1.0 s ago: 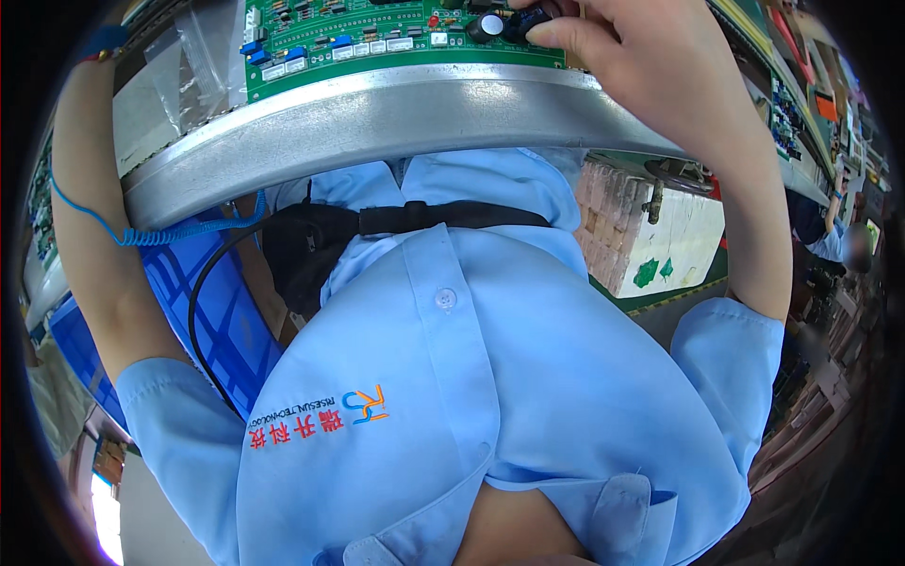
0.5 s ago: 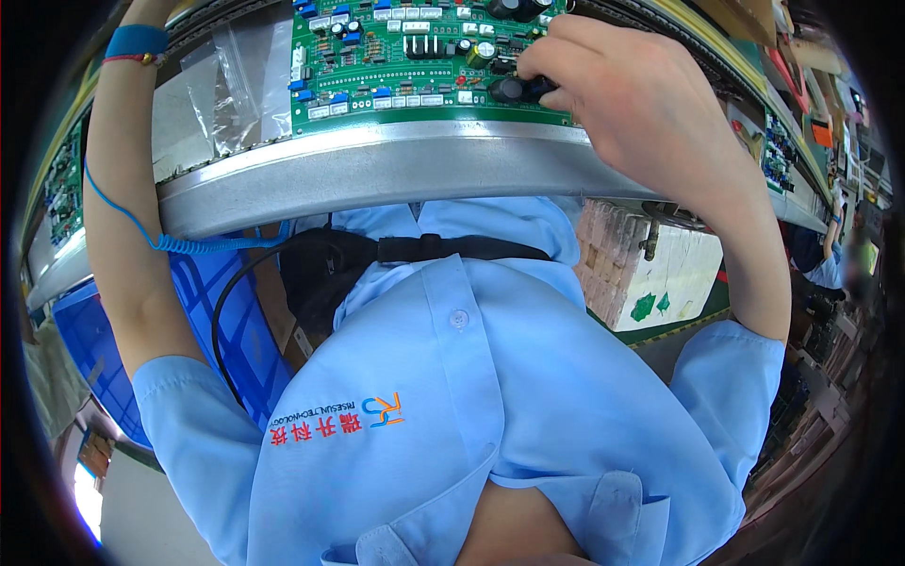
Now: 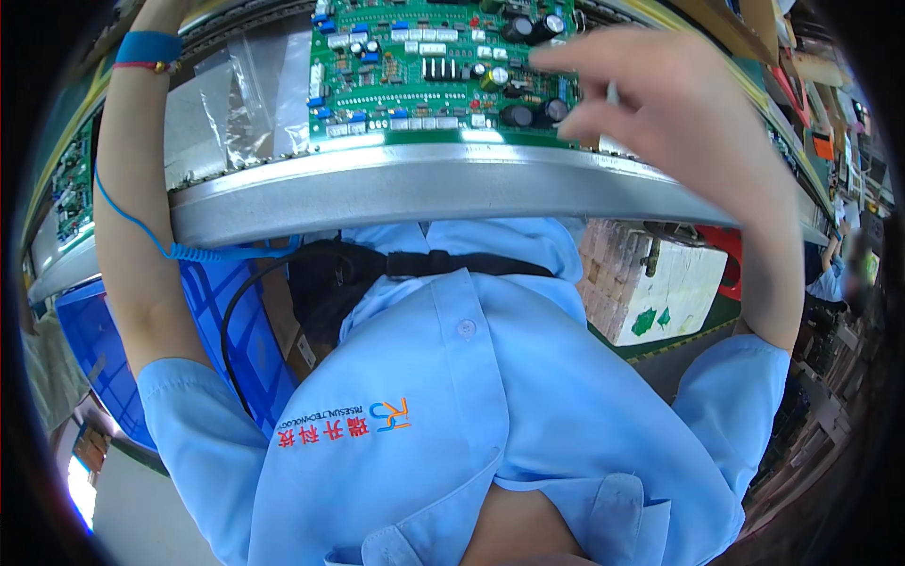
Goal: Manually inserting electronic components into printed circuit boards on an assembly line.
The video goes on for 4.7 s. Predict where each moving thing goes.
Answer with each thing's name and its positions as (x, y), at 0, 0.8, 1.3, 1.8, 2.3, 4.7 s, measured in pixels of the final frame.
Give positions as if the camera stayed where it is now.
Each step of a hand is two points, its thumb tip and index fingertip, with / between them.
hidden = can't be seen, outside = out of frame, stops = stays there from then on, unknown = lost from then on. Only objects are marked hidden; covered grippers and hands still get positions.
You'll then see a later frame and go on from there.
right hand: (579, 94)/(568, 54) outside unknown

